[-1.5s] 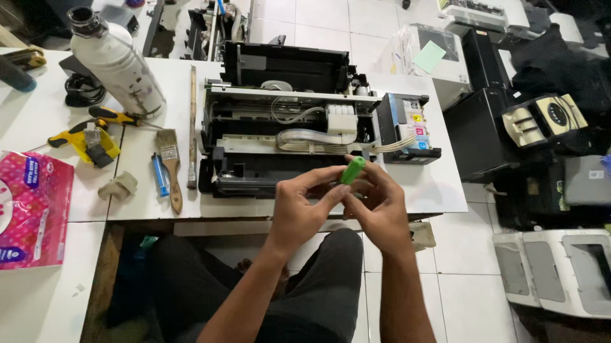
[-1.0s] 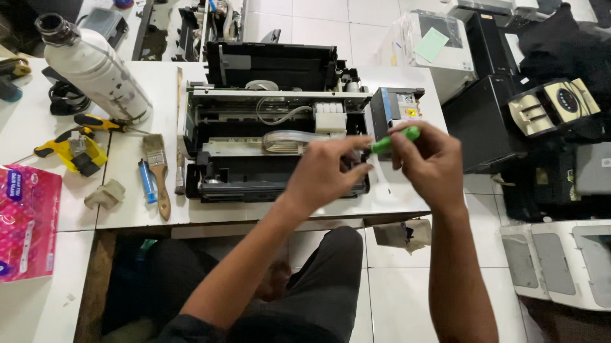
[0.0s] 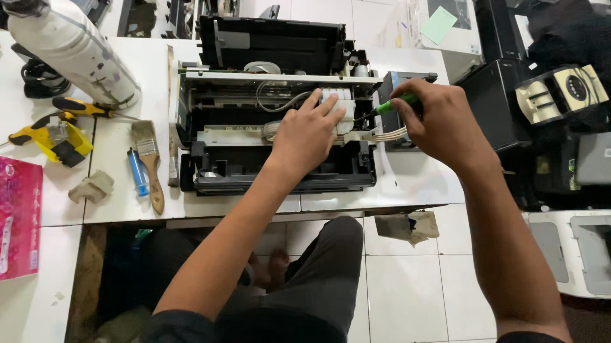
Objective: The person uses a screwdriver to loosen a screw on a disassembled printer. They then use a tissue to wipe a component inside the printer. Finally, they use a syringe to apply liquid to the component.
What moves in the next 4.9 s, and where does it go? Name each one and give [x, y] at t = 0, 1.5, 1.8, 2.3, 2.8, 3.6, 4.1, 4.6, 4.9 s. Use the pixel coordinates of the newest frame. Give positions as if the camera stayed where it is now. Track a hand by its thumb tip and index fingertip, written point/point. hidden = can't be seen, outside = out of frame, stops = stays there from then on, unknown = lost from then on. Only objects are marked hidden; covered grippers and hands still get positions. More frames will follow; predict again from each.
green-handled screwdriver: [386, 108] [384, 102] [368, 102] [366, 102] hidden hidden [369, 101] [376, 102] [383, 92]
left hand: [333, 138]/[342, 113] [330, 137]/[343, 109] [329, 137]/[342, 110] [328, 136]/[342, 113] [329, 136]/[342, 112] [327, 130]/[341, 111] [339, 138]/[340, 112] [337, 133]/[336, 101] [340, 132]/[337, 99]
right hand: [393, 102]/[393, 96] [389, 97]/[390, 91] [396, 100]/[386, 110] [371, 107]/[380, 99] [363, 110]/[388, 107] [358, 99]/[390, 106] [369, 89]/[395, 104] [379, 93]/[379, 93] [375, 101]/[375, 95]

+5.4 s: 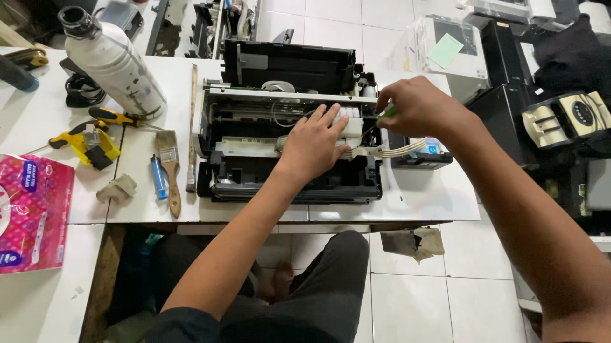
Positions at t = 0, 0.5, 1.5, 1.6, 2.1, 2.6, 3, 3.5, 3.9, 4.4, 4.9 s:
green-handled screwdriver: [389, 112] [387, 108] [388, 116] [390, 112] [383, 121] [387, 115] [386, 115] [387, 115] [393, 115] [396, 118] [401, 120]
left hand: [347, 149]/[346, 118] [348, 150]/[346, 119] [346, 148]/[345, 119] [347, 147]/[346, 116] [347, 150]/[346, 119] [347, 150]/[347, 120] [346, 149]/[347, 120] [347, 150]/[347, 119] [348, 150]/[346, 119] [358, 151]/[356, 122] [361, 146]/[359, 131]

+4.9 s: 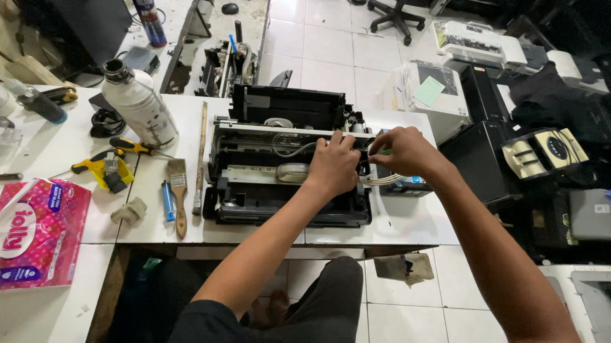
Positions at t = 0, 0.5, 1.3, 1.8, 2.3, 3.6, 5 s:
green-handled screwdriver: [385, 152] [388, 153] [386, 152] [388, 154] [406, 144] [423, 146] [369, 155]
left hand: [352, 174]/[349, 161] [359, 166]/[355, 159] [361, 157]/[363, 156] [358, 161]/[361, 153] [356, 165]/[362, 154] [393, 227]/[398, 230] [260, 229]/[248, 212]
right hand: [370, 159]/[367, 151] [373, 160]/[369, 151] [374, 160]/[371, 145] [374, 159]/[371, 149] [392, 151]/[387, 144] [405, 150]/[406, 147] [351, 160]/[351, 156]

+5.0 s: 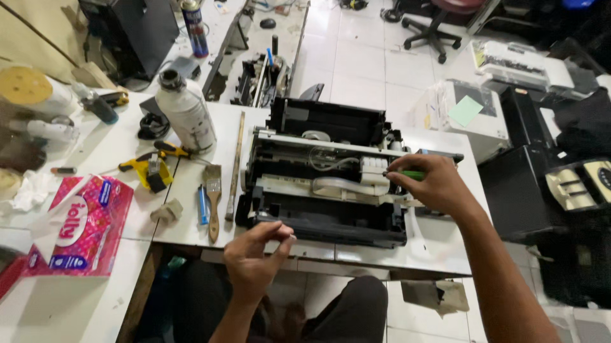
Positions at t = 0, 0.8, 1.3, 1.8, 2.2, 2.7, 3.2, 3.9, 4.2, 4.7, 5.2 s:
green-handled screwdriver: [409, 174] [393, 179] [393, 179] [412, 178] [426, 177] [439, 222] [422, 233] [415, 246] stops
left hand: [293, 241]/[283, 223] [153, 232]/[144, 221] [144, 230]/[136, 219] [143, 236]/[133, 226] [239, 220]/[234, 213] [382, 199]/[386, 175] [366, 197]/[381, 171] [369, 195]/[378, 166] [369, 202]/[379, 163] [373, 206]/[382, 168] [370, 199]/[378, 170]
right hand: [388, 178]/[388, 174] [381, 180]/[382, 177] [381, 180]/[381, 178] [400, 178]/[399, 174] [414, 177]/[417, 172] [432, 220]/[439, 207] [414, 233]/[418, 225] [387, 187]/[386, 180] [385, 185]/[384, 184] [389, 182]/[387, 182] [388, 197]/[386, 194]

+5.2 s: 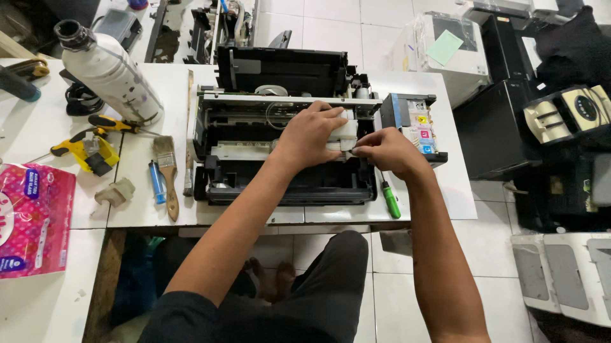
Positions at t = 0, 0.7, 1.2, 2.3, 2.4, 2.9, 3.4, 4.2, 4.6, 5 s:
white plastic cartridge cover: [345, 131] [340, 129] [314, 128] [300, 128] [300, 128] [299, 125] [297, 126] [298, 125] [298, 125] [304, 119]
print head carriage with white ink dampers: [347, 115] [338, 116] [312, 113] [294, 113] [294, 114] [291, 112] [290, 112] [281, 115] [274, 119] [283, 118]
left hand: [339, 156]/[346, 123] [329, 161]/[324, 111] [301, 111]/[302, 107] [296, 150]/[286, 112] [295, 150]/[287, 114] [293, 137]/[287, 111] [290, 140]/[290, 112] [284, 141]/[291, 116] [281, 140]/[291, 112] [278, 137]/[289, 109]
right hand: [358, 152]/[355, 149] [341, 129]/[349, 128] [330, 122]/[326, 124] [308, 146]/[316, 144] [308, 145]/[314, 144] [304, 149]/[311, 144] [300, 153]/[300, 142] [295, 140]/[297, 119] [294, 139]/[297, 117] [302, 132]/[305, 109]

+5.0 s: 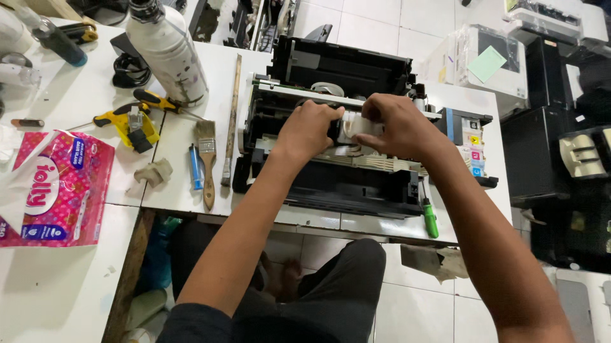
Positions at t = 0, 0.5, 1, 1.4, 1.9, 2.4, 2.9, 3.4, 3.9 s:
white plastic cartridge cover: [361, 126] [399, 96] [380, 106] [376, 103] [383, 119] [368, 105] [365, 110] [365, 103] [318, 103]
print head carriage with white ink dampers: [344, 122] [350, 138] stops
left hand: [326, 138]/[342, 112] [344, 118]/[345, 101] [362, 110]/[361, 104] [362, 115]/[357, 101] [365, 122]/[362, 97] [361, 118]/[357, 126] [352, 120]/[359, 119] [356, 119]/[354, 109] [304, 113]/[307, 109]
right hand: [357, 139]/[364, 116] [386, 114]/[410, 113] [376, 139]/[411, 103] [393, 113]/[398, 100] [400, 111]/[407, 106] [382, 108]/[381, 120] [372, 113]/[376, 95] [376, 107]/[382, 94] [368, 121]/[373, 110]

